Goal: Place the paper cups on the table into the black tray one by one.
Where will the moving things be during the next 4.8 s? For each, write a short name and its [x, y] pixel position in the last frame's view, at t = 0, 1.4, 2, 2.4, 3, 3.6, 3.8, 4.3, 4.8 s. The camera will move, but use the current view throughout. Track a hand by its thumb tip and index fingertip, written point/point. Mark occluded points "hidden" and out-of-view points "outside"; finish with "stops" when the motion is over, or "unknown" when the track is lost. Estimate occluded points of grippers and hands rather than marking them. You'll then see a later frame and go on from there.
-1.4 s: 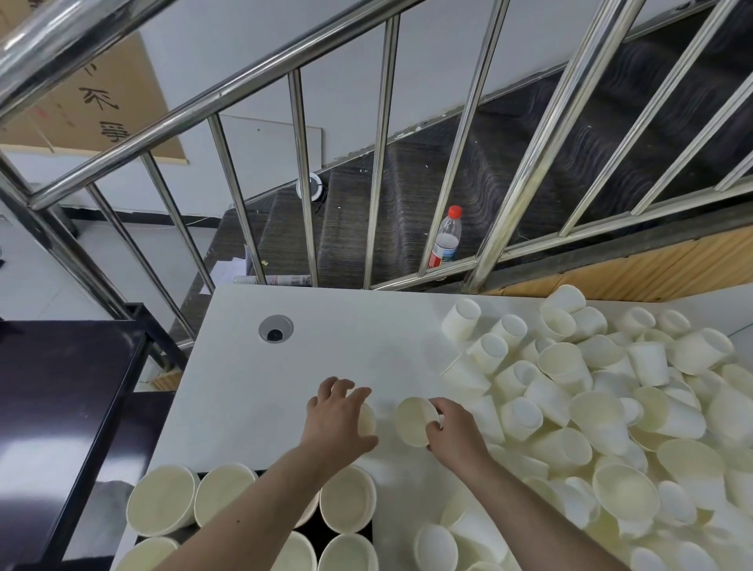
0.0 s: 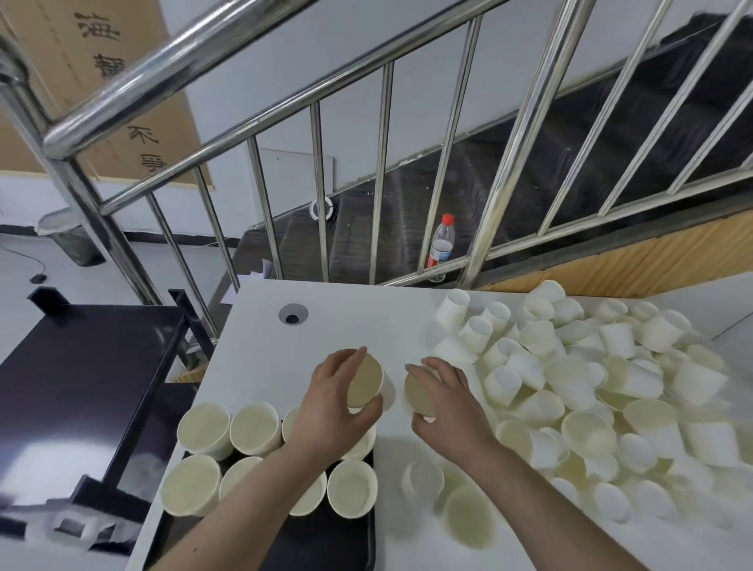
white paper cup: [362, 380] [307, 482] [306, 483] [301, 479] stops
white paper cup: [424, 392] [351, 490] stops
white paper cup: [513, 438] [513, 438] [513, 438] [513, 438] [479, 405] [454, 375] [436, 375] [463, 385] [480, 389]
white paper cup: hidden [520, 447] [520, 447] [520, 447] [520, 447] [520, 447] [520, 447] [520, 447] [514, 428]
left hand: [379, 395]/[368, 342] [324, 499]/[321, 443] [338, 468]/[332, 424] [387, 416]/[389, 383] [414, 409]/[416, 382] [415, 412]/[417, 370] [408, 413]/[414, 375] [427, 421]/[430, 381] [438, 423]/[442, 381]
right hand: [418, 409]/[406, 360] [355, 507]/[336, 446] [365, 479]/[346, 435] [413, 431]/[402, 390] [479, 429]/[463, 399] [423, 416]/[422, 370] [414, 423]/[411, 378] [484, 393]/[486, 374] [524, 415]/[515, 417]

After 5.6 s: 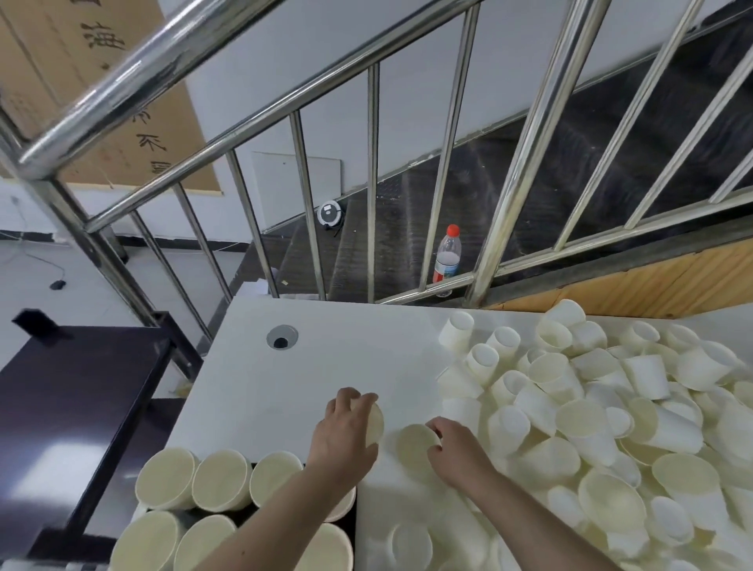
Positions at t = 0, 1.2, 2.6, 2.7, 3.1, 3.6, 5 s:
white paper cup: [368, 424] [365, 475] [143, 547] [147, 549] [155, 546] [144, 546] [144, 546]
white paper cup: [419, 449] [425, 488] [184, 558] [187, 559] [196, 557] [205, 554] [205, 554]
white paper cup: [409, 546] [409, 546] [409, 546] [409, 546] [409, 546] [409, 546] [451, 531]
left hand: [372, 436]/[375, 389] [368, 499]/[373, 434] outside/[158, 501] outside/[162, 505] outside/[164, 507] outside/[194, 514] [419, 553]/[436, 502]
right hand: [436, 446]/[422, 434] [417, 509]/[415, 438] outside/[180, 505] outside/[184, 508] outside/[193, 505] outside/[215, 516] [463, 544]/[454, 487]

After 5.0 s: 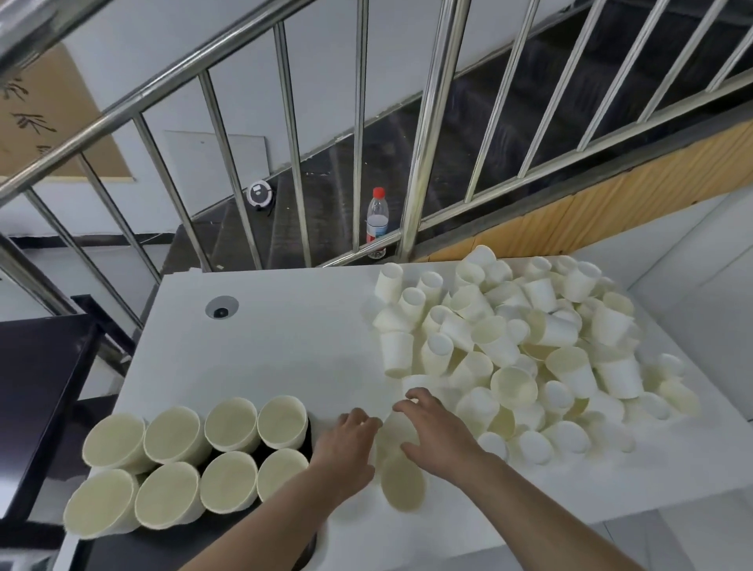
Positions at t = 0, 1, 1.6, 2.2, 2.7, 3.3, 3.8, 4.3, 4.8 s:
white paper cup: [394, 436] [372, 390] [360, 404] [359, 399] [358, 402] [365, 402] [271, 514] outside [108, 568]
white paper cup: [404, 433] [404, 433] [409, 409] [390, 390] [389, 396] [405, 399] [320, 504] [186, 561] [161, 559]
left hand: [368, 455]/[380, 415] [381, 410]/[367, 354] [359, 419]/[360, 371] [352, 411]/[359, 366] [358, 412]/[366, 369] [373, 419]/[366, 369] [278, 552]/[268, 475] outside/[128, 516] outside/[121, 513]
right hand: [402, 438]/[392, 398] [388, 398]/[374, 400] [396, 403]/[394, 382] [401, 395]/[396, 395] [389, 411]/[379, 364] [400, 420]/[399, 365] [317, 535]/[310, 455] outside/[175, 516] outside/[152, 518]

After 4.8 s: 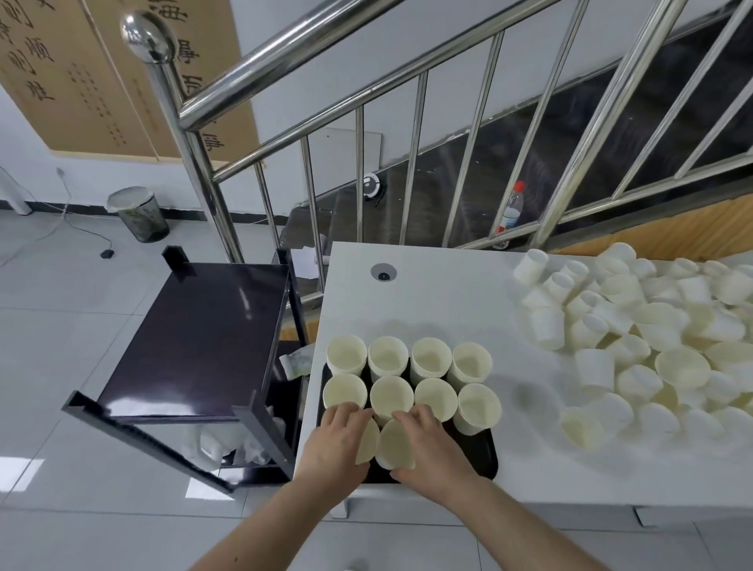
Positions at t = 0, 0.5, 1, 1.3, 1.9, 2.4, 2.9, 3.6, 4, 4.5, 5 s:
white paper cup: [361, 440] [355, 444] [350, 445] [350, 446] [345, 445] stops
white paper cup: [547, 327] [547, 327] [547, 327] [547, 327] [547, 327] [547, 327] [547, 327] [547, 327] [541, 322] [531, 327] [517, 322]
left hand: [367, 453]/[372, 402] [368, 456]/[368, 409] [364, 459]/[368, 412] [359, 459]/[369, 413] [379, 449]/[379, 408] [503, 457]/[498, 417] [595, 412]/[585, 373] [555, 328]/[545, 305] [539, 326]/[529, 305] [540, 313]/[515, 301] [536, 321]/[510, 301]
right hand: [392, 467]/[391, 411] [388, 466]/[393, 403] [386, 465]/[397, 403] [383, 466]/[393, 405] [398, 455]/[408, 398] [527, 453]/[530, 400] [615, 418]/[613, 374] [562, 331]/[572, 304] [537, 317]/[568, 294] [536, 335]/[545, 301] [540, 334]/[535, 297]

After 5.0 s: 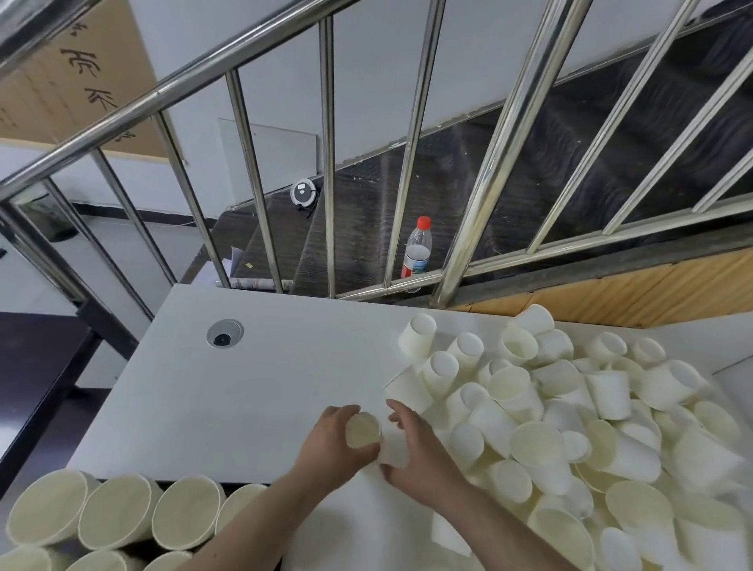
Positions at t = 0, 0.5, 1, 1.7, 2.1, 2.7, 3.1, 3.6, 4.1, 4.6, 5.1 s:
white paper cup: [362, 431] [347, 428] [340, 429] [353, 437] [354, 441] [352, 493] outside outside outside outside outside
white paper cup: [408, 391] [398, 394] [387, 405] [394, 438] [401, 452] [420, 503] outside outside outside outside outside
left hand: [376, 441]/[357, 400] [354, 440]/[349, 391] [346, 440]/[344, 391] [357, 449]/[360, 398] [360, 452]/[360, 401] [357, 525]/[360, 449] outside outside outside outside outside
right hand: [378, 461]/[388, 398] [395, 411]/[411, 366] [384, 434]/[400, 376] [381, 466]/[403, 399] [385, 469]/[388, 413] [410, 529]/[405, 456] outside outside outside outside outside

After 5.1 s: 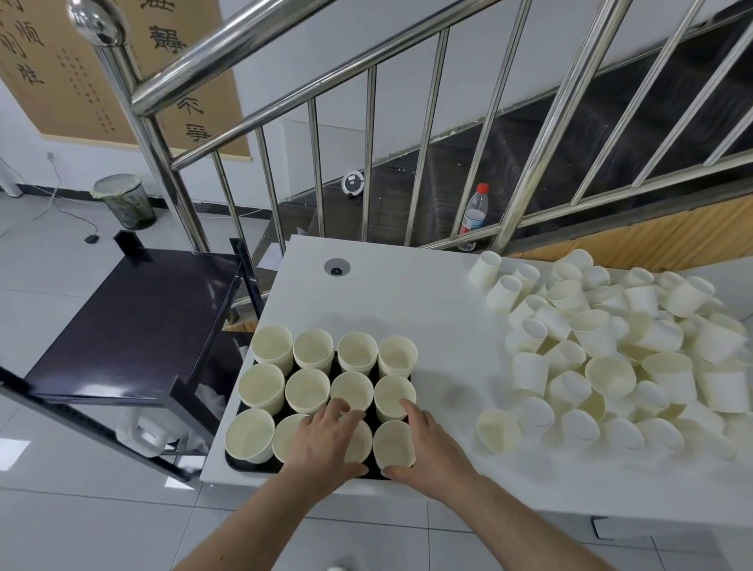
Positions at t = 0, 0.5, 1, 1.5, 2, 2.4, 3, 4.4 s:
white paper cup: [526, 337] [526, 337] [526, 337] [526, 337] [519, 339] [501, 321] [462, 317] [485, 302]
left hand: [369, 461]/[367, 405] [415, 427]/[410, 387] [516, 415]/[506, 379] [506, 343]/[498, 319] [498, 322]/[493, 303] [512, 325]/[492, 292] [469, 320]/[469, 285] [501, 309]/[485, 278]
right hand: [382, 465]/[401, 394] [432, 431]/[449, 382] [539, 415]/[545, 377] [539, 346]/[538, 324] [534, 333]/[521, 316] [518, 304]/[516, 293] [513, 289]/[512, 279] [501, 275]/[498, 283]

